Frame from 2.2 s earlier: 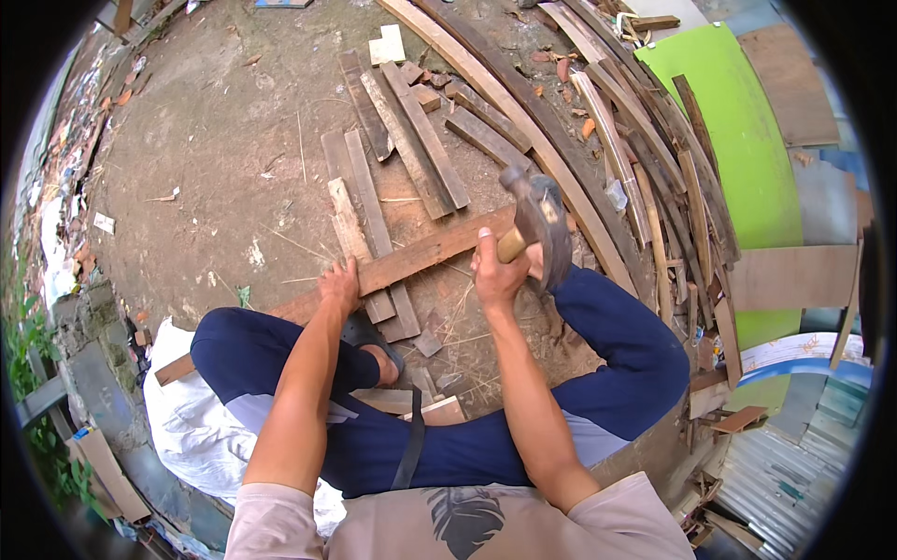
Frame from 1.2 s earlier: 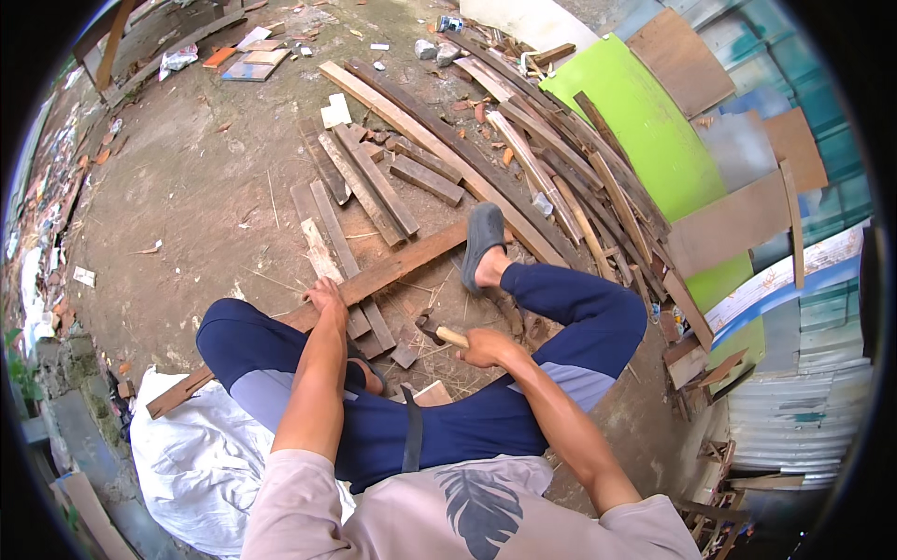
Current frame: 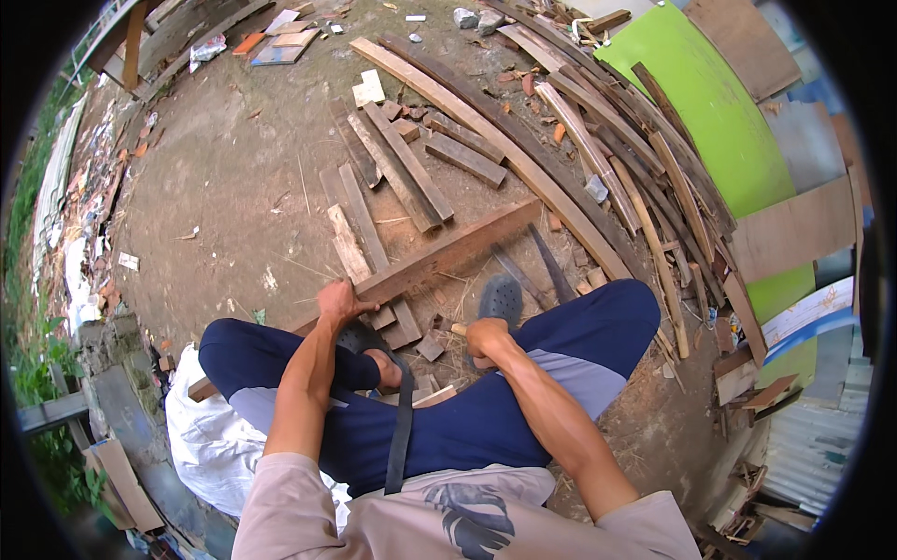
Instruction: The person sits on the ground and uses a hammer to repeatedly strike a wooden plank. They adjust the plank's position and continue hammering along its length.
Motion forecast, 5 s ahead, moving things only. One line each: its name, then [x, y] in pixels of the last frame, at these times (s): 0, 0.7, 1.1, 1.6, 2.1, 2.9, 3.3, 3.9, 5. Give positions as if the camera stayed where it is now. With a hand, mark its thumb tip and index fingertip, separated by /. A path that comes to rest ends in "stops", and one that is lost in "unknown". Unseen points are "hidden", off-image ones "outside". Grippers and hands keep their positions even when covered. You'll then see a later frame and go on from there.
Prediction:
claw hammer with wooden handle: [457, 329] [461, 332] [464, 333] [484, 304] [494, 309] [510, 280] [511, 277] [514, 263] [506, 251]
long reddish-brown plank with nails: [378, 288] [383, 298] [387, 297] [386, 296] [349, 296] [369, 299] [369, 298] [368, 299] [361, 297]
left hand: [373, 310]/[345, 289] [380, 312]/[356, 312] [383, 325]/[362, 308] [383, 320]/[350, 304] [339, 316]/[322, 293] [329, 331]/[321, 303] [328, 329]/[322, 303] [335, 328]/[325, 301] [352, 311]/[328, 302]
right hand: [477, 352]/[480, 348] [477, 354]/[482, 350] [485, 358]/[486, 352] [505, 326]/[503, 316] [504, 335]/[520, 337] [518, 294]/[526, 283] [525, 292]/[531, 279] [526, 277]/[538, 273] [517, 259]/[535, 259]

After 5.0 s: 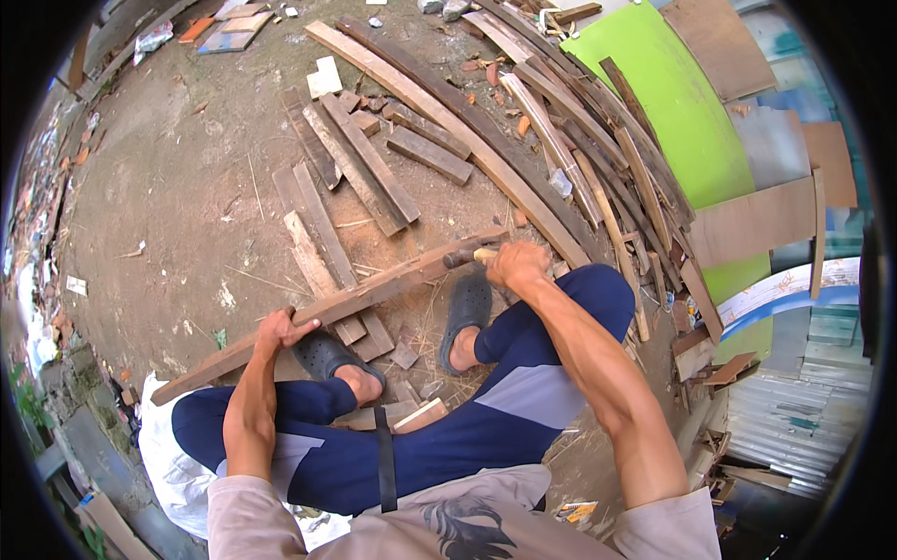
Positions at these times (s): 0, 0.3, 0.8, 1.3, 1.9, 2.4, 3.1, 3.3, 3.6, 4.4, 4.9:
claw hammer with wooden handle: [481, 256] [476, 252] [470, 251] [469, 250] [488, 255] [493, 257] [497, 241] [485, 250] [483, 252] [497, 255] [478, 260]
long reddish-brown plank with nails: [328, 309] [318, 308] [322, 298] [330, 295] [338, 293] [328, 295] stops
left hand: [319, 325]/[291, 315] [312, 320]/[286, 309] [333, 320]/[305, 296] [345, 307]/[322, 288] [351, 303]/[326, 292] [436, 284]/[413, 251] [509, 251]/[505, 238] [498, 256]/[492, 252] [506, 253]/[498, 251] [506, 271]/[499, 269] [492, 273]/[486, 270]
right hand: [493, 265]/[510, 263] [497, 258]/[500, 251] [481, 251]/[480, 241] [484, 242]/[482, 235] [484, 228]/[496, 237] [516, 205]/[490, 222] [526, 201]/[494, 226] [526, 201]/[509, 242] [526, 210]/[510, 246] [561, 199]/[542, 167] [544, 194]/[529, 160]

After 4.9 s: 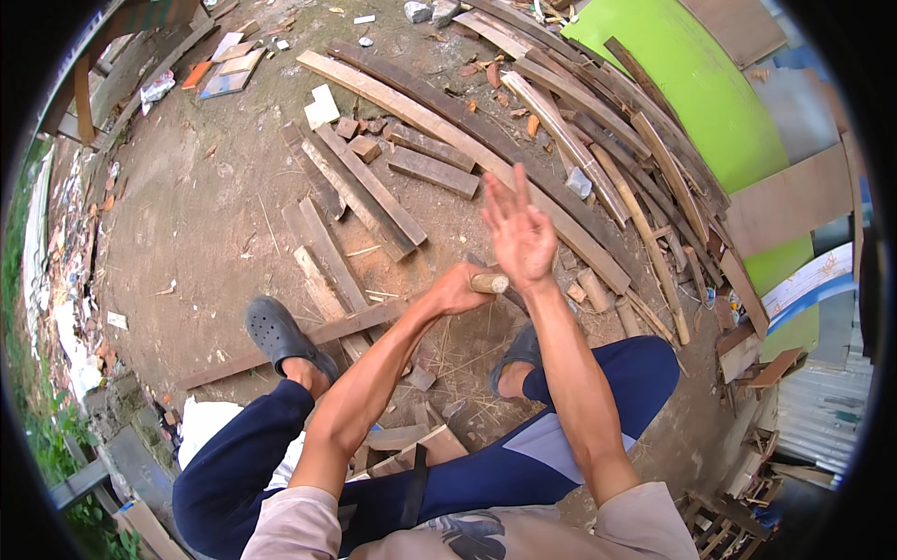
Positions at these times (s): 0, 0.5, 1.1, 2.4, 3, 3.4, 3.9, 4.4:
claw hammer with wooden handle: [479, 283] [467, 278] [454, 281] [327, 284] [404, 268] [392, 283] stops
left hand: [495, 296]/[490, 293] [477, 299]/[474, 292] [464, 294]/[458, 293] [348, 260]/[341, 276] [422, 278]/[407, 278] [411, 293]/[400, 294] [411, 287]/[402, 289] [408, 286]/[400, 287]
right hand: [536, 209]/[519, 171] [561, 197]/[563, 159] [551, 184]/[552, 136] [422, 239]/[416, 240] [449, 248]/[441, 248] [379, 223]/[369, 236] [393, 214]/[357, 260] [382, 224]/[357, 260]

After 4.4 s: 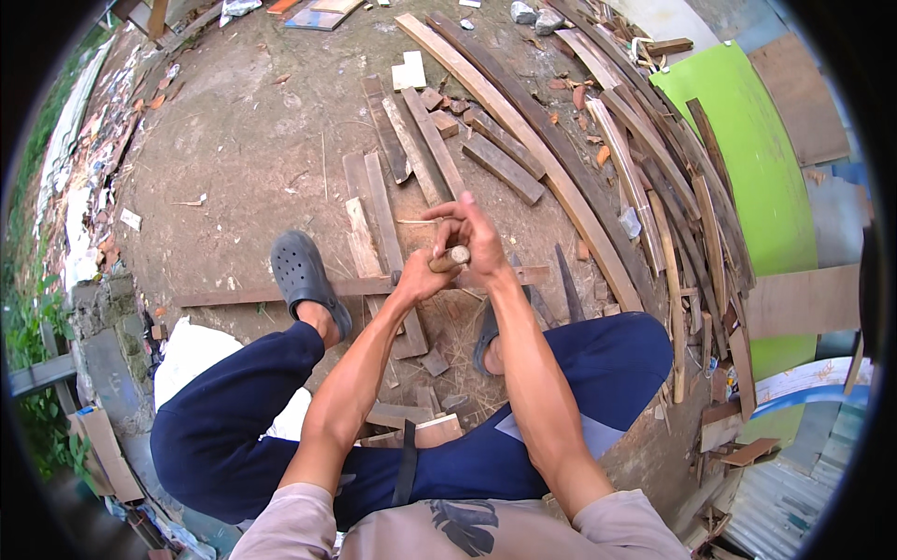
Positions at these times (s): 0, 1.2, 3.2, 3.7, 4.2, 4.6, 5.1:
claw hammer with wooden handle: [443, 262] [411, 266] [338, 287] [343, 328] [428, 305] [451, 349] [470, 329]
left hand: [458, 267]/[448, 266] [436, 275]/[431, 274] [355, 271]/[348, 285] [367, 319]/[361, 329] [439, 319]/[426, 317] [464, 360]/[456, 349] [411, 295]/[400, 276]
right hand: [470, 198]/[427, 225] [501, 195]/[486, 166] [406, 313]/[406, 304] [442, 313]/[441, 320] [453, 285]/[470, 278] [466, 372]/[478, 364] [491, 350]/[487, 343]

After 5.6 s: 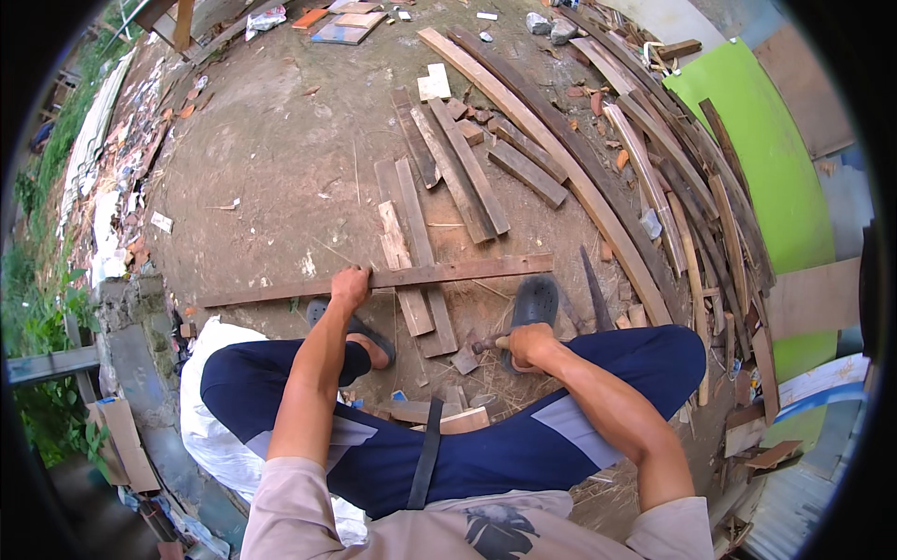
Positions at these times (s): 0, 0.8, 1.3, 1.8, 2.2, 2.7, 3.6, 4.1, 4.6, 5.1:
claw hammer with wooden handle: [500, 343] [488, 352] [482, 345] [472, 354] [470, 355] [525, 300] [500, 297] [526, 243] [538, 221] [537, 216]
long reddish-brown plank with nails: [378, 279] [373, 301] [411, 291] [413, 290] [418, 291] [414, 292] [417, 293] [410, 297] stops
left hand: [367, 292]/[368, 276] [360, 320]/[360, 284] [402, 312]/[400, 270] [397, 310]/[378, 276] [398, 312]/[376, 273] [424, 301]/[381, 274] [417, 298]/[380, 276] [416, 222]/[392, 227] [480, 156]/[477, 143] [470, 145]/[478, 133]
right hand: [527, 357]/[515, 348] [496, 363]/[506, 362] [496, 360]/[494, 354] [491, 368]/[487, 360] [489, 367]/[485, 359] [540, 326]/[550, 311] [516, 316]/[516, 304] [543, 263]/[542, 251] [543, 222]/[547, 224] [543, 212]/[551, 213]

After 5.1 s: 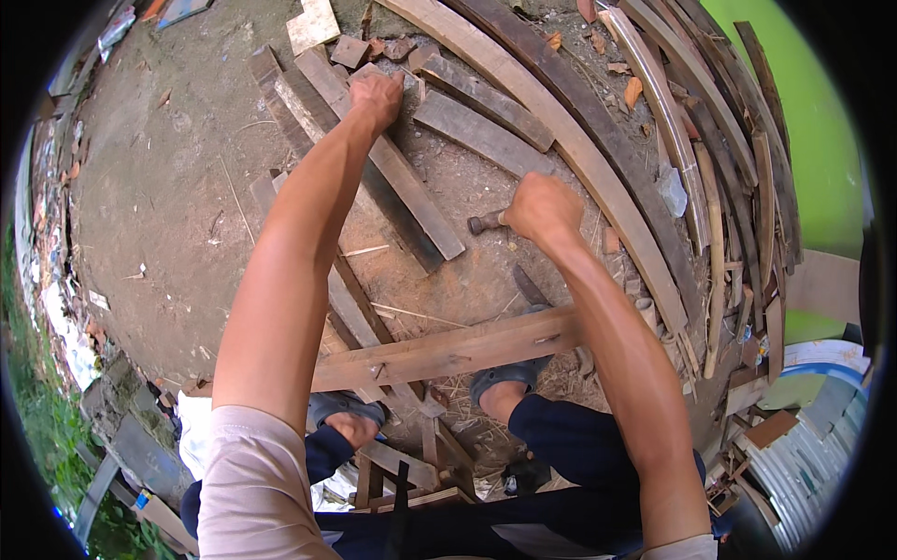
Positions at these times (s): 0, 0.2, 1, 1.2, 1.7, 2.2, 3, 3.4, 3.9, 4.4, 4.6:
claw hammer with wooden handle: [506, 218] [509, 217] [533, 284] [519, 374] [491, 391] [474, 380] [469, 396] [494, 403] [493, 400] [494, 396] [493, 389]
long reddish-brown plank with nails: [371, 367] [371, 367] [371, 367] [371, 367] [371, 367] [371, 367] [336, 365] [344, 354] [339, 358] [340, 357] [340, 344]
small rectangular wooden block: [378, 84] [401, 86] [358, 331] [362, 326] [363, 328] [363, 333] [358, 348] [354, 337] [354, 344] [354, 341] [359, 328]
left hand: [387, 98]/[398, 75] [389, 108]/[400, 75] [367, 351]/[345, 331] [375, 345]/[342, 325] [379, 347]/[352, 327] [385, 353]/[349, 328] [390, 366]/[367, 348] [389, 356]/[381, 345] [448, 392]/[443, 381] [379, 359]/[326, 344] [386, 357]/[334, 338]
right hand: [516, 214]/[529, 210] [525, 210]/[534, 205] [550, 305]/[564, 278] [541, 401]/[548, 358] [509, 408]/[509, 380] [491, 396]/[494, 365] [477, 405]/[483, 386] [520, 413]/[514, 399] [525, 410]/[521, 397] [522, 402]/[514, 387] [521, 395]/[515, 383]

